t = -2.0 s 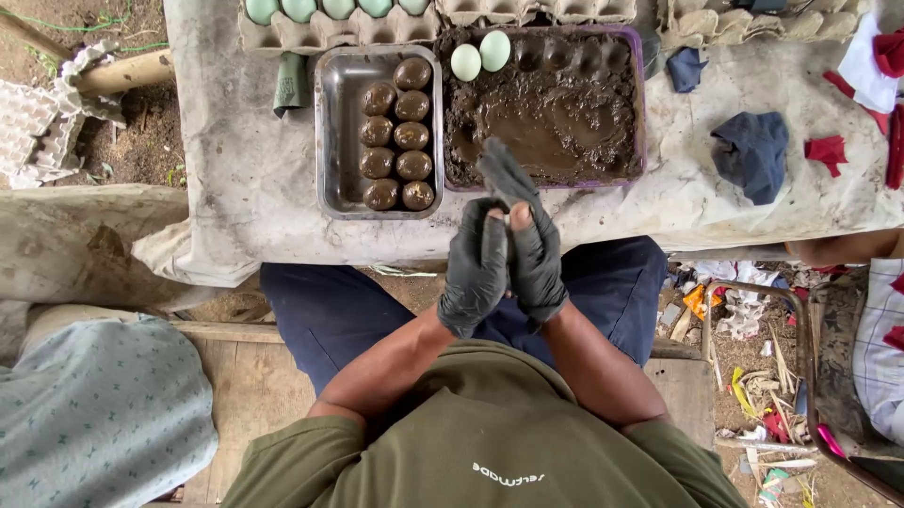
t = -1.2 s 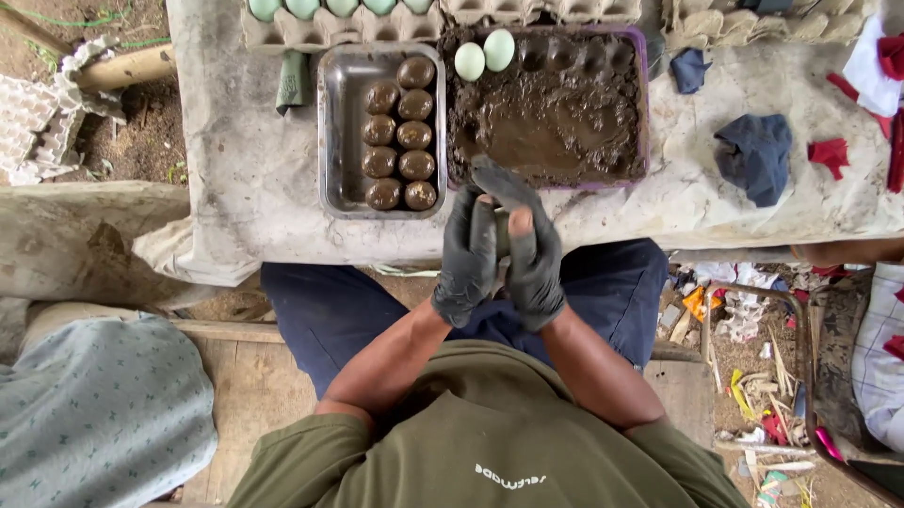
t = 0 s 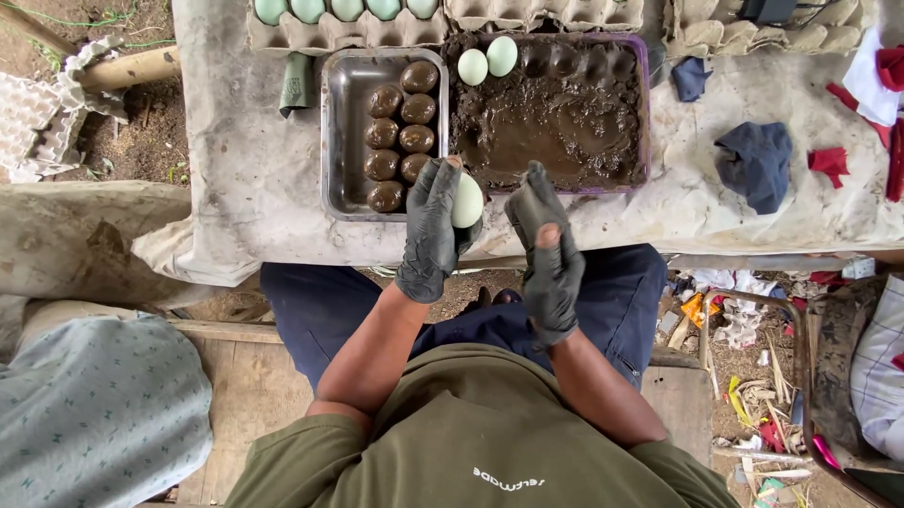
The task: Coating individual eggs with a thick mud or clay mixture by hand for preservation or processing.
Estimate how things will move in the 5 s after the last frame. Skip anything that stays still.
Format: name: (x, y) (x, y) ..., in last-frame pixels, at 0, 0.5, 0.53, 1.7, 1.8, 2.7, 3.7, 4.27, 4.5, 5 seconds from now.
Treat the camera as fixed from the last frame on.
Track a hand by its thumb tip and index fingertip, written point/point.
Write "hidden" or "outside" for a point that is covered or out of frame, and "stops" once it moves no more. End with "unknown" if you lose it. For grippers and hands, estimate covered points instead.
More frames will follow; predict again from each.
pale green duck egg: (465, 200) hidden hidden (467, 210) (469, 212) (485, 233) hidden (485, 214) (488, 224) (478, 211)
gray piece of sandpaper: (524, 212) (476, 198) (476, 198) (478, 211) (482, 208) (480, 184) (483, 205) (528, 190) (476, 183) (466, 168)
left hand: (454, 158)/(458, 161) (464, 183)/(472, 173) (468, 185)/(474, 174) (474, 190)/(490, 177) (468, 199)/(481, 185) (468, 209)/(485, 200) (473, 194)/(482, 180) (468, 181)/(490, 186) (468, 188)/(484, 165) (470, 201)/(468, 173)
right hand: (545, 211)/(529, 189) (474, 254)/(497, 187) (477, 244)/(502, 181) (475, 252)/(478, 186) (483, 231)/(484, 166) (494, 215)/(473, 160) (494, 228)/(476, 177) (541, 178)/(521, 163) (486, 202)/(484, 166) (496, 204)/(481, 165)

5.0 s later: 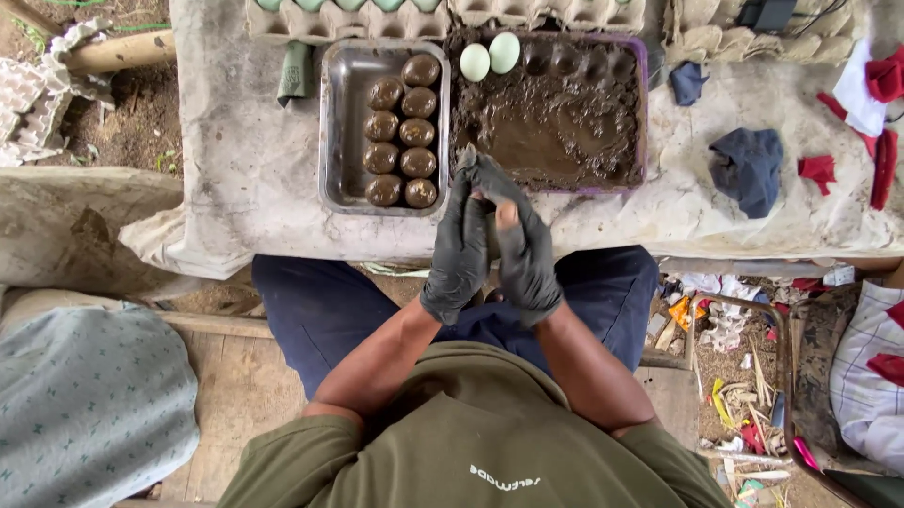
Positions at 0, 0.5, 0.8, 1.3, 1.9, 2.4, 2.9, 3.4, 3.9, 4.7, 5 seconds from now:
pale green duck egg: (477, 206) (468, 196) (500, 208) (508, 224) (479, 132) (509, 212) (512, 224) (488, 206) hidden hidden hidden
gray piece of sandpaper: (470, 161) (507, 212) (506, 182) (636, 206) (622, 279) (546, 200) (538, 162) (552, 168) (504, 160) (519, 166) (523, 170)
left hand: (470, 195)/(469, 167) (454, 152)/(457, 167) (508, 206)/(502, 187) (508, 197)/(522, 217) (479, 127)/(470, 102) (518, 194)/(521, 182) (527, 194)/(517, 187) (490, 176)/(484, 169) (497, 176)/(490, 161) (504, 182)/(511, 172) (497, 177)/(498, 162)
right hand: (499, 197)/(484, 158) (535, 256)/(532, 239) (519, 201)/(524, 151) (651, 187)/(651, 168) (635, 268)/(627, 251) (519, 201)/(537, 166) (536, 161)/(538, 124) (581, 160)/(584, 136) (500, 179)/(509, 123) (525, 180)/(524, 140) (528, 188)/(527, 143)

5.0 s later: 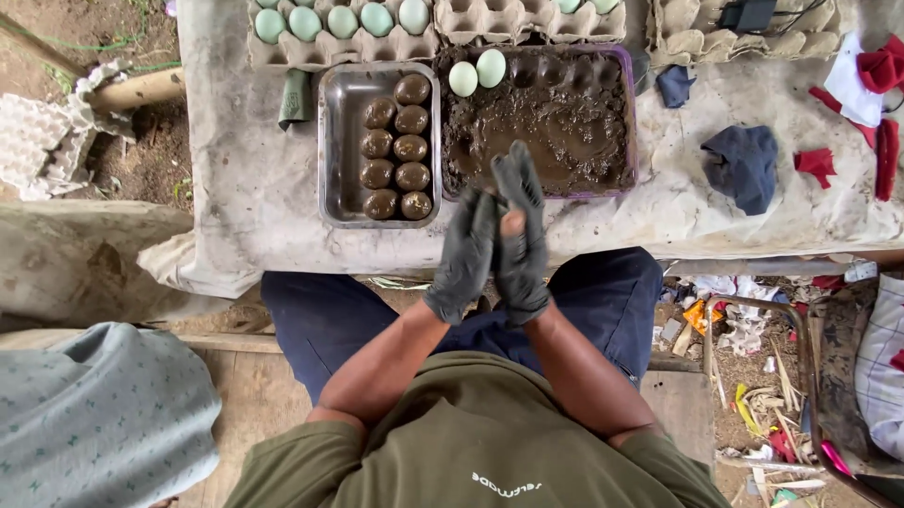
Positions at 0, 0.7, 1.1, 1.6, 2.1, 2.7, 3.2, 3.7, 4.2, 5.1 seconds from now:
pale green duck egg: hidden (505, 60) (533, 60) (521, 71) stops
pale green duck egg: outside outside outside outside outside outside outside outside (437, 83) (478, 186)
gray piece of sandpaper: (503, 181) (687, 167) (684, 165) (683, 166) (680, 165) (677, 161) (670, 162) (671, 166) (696, 169) (486, 190)
left hand: (487, 189)/(488, 175) (521, 78)/(512, 37) (541, 81)/(548, 37) (525, 85)/(528, 57) (515, 6)/(510, 13) outside (265, 4)/outside outside (422, 57)/(450, 65) (494, 186)/(489, 166)
right hand: (508, 198)/(505, 156) (707, 155)/(707, 134) (697, 156)/(697, 136) (695, 154)/(696, 133) (690, 154)/(692, 135) (687, 147)/(688, 129) (680, 148)/(683, 132) (680, 153)/(685, 136) (722, 150)/(723, 149) (480, 211)/(491, 158)

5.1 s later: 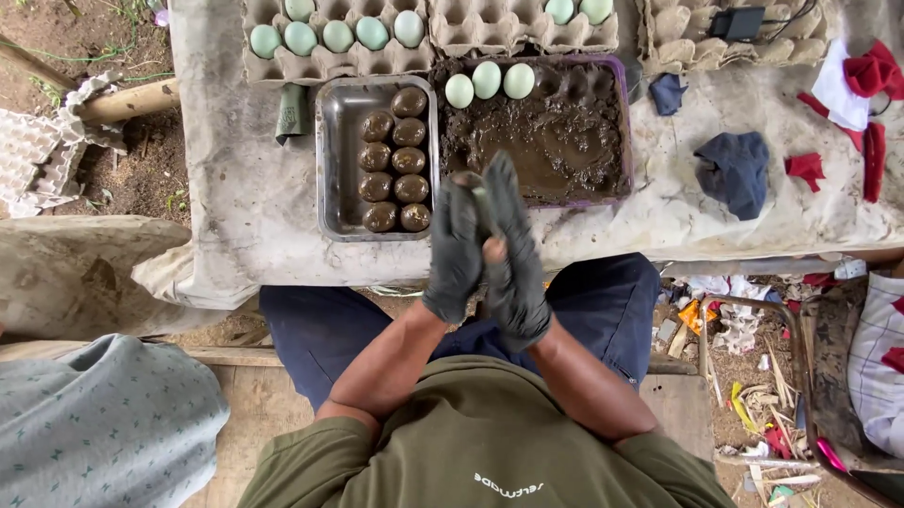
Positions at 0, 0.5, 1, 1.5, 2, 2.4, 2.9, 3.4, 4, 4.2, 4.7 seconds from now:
pale green duck egg: (476, 198) (467, 209) (469, 205) (466, 211) (454, 210) (467, 216) (452, 207) (451, 204) (450, 200) (454, 201) (462, 204)
gray piece of sandpaper: (484, 205) (529, 196) (492, 225) (483, 221) (527, 205) (487, 212) (465, 219) (455, 244) (454, 239) (464, 207) (463, 242)
left hand: (492, 198)/(486, 178) (448, 164)/(477, 180) (443, 173)/(444, 161) (437, 178)/(439, 166) (424, 180)/(441, 182) (447, 184)/(448, 174) (433, 187)/(439, 175) (434, 179)/(445, 167) (432, 178)/(447, 168) (459, 192)/(456, 177) (441, 174)/(448, 168)
right hand: (479, 226)/(490, 173) (535, 226)/(552, 202) (481, 248)/(486, 215) (476, 238)/(473, 192) (530, 195)/(546, 169) (496, 242)/(494, 181) (488, 263)/(465, 194) (481, 268)/(445, 206) (479, 270)/(449, 206) (488, 270)/(457, 202) (481, 266)/(466, 207)

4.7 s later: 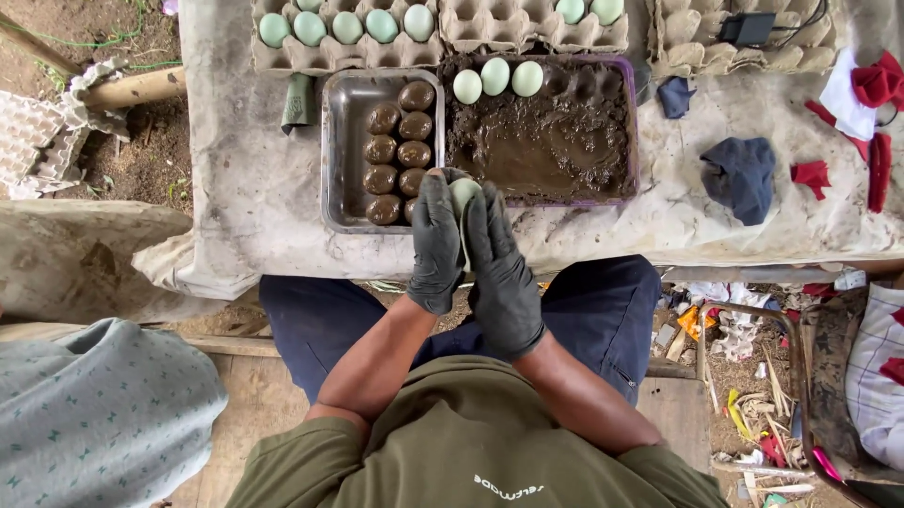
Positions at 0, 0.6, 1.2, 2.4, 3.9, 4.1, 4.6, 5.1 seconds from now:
pale green duck egg: (465, 199) (470, 213) (469, 203) (479, 226) (469, 218) (450, 208) (467, 219) (468, 221)
gray piece of sandpaper: (466, 237) (476, 208) (496, 196) (495, 174) (479, 197) (460, 252) (488, 213) (469, 219)
left hand: (445, 169)/(451, 164) (450, 192)/(471, 193) (454, 168)/(462, 169) (445, 183)/(471, 184) (452, 205)/(463, 199) (417, 191)/(449, 184) (438, 186)/(452, 179) (450, 187)/(455, 183)
right hand: (483, 262)/(470, 201) (491, 245)/(478, 172) (519, 246)/(501, 180) (518, 215)/(496, 150) (485, 270)/(465, 205) (497, 268)/(470, 206) (492, 236)/(482, 190) (495, 262)/(464, 196)

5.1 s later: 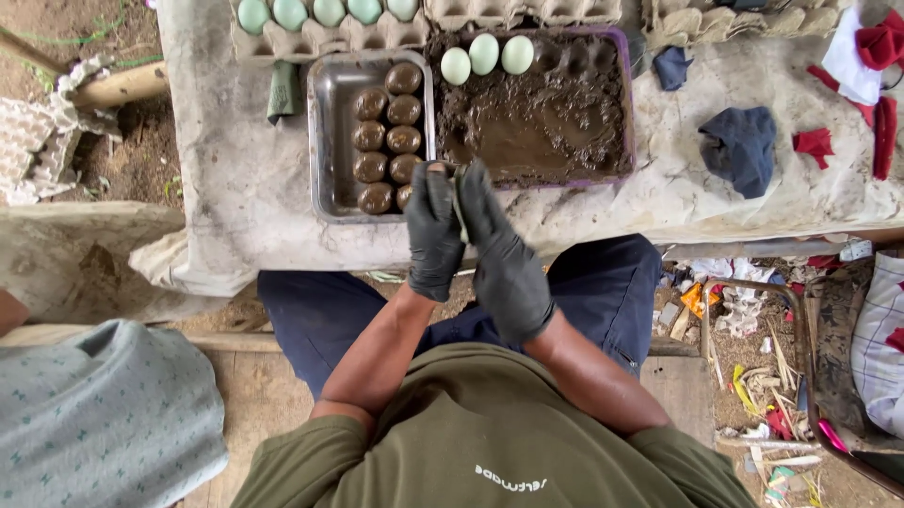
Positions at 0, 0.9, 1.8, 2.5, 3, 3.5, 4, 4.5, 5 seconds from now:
pale green duck egg: (461, 206) (463, 210) (467, 214) (452, 189) (460, 210) (444, 199) (438, 193) (461, 213) hidden
gray piece of sandpaper: (459, 205) (467, 185) (470, 162) (457, 198) (462, 184) (451, 220) (494, 199) (471, 201) (442, 188)
left hand: (440, 172)/(446, 168) (447, 169)/(458, 169) (439, 182)/(456, 173) (433, 160)/(447, 152) (443, 186)/(443, 174) (427, 179)/(434, 171) (405, 165)/(428, 160) (484, 225)/(460, 187) (449, 170)/(460, 158)
right hand: (488, 247)/(452, 181) (493, 227)/(459, 158) (503, 203)/(477, 134) (484, 238)/(459, 188) (486, 230)/(466, 165) (479, 260)/(441, 195) (509, 235)/(494, 173) (469, 222)/(466, 175) (449, 226)/(436, 178)

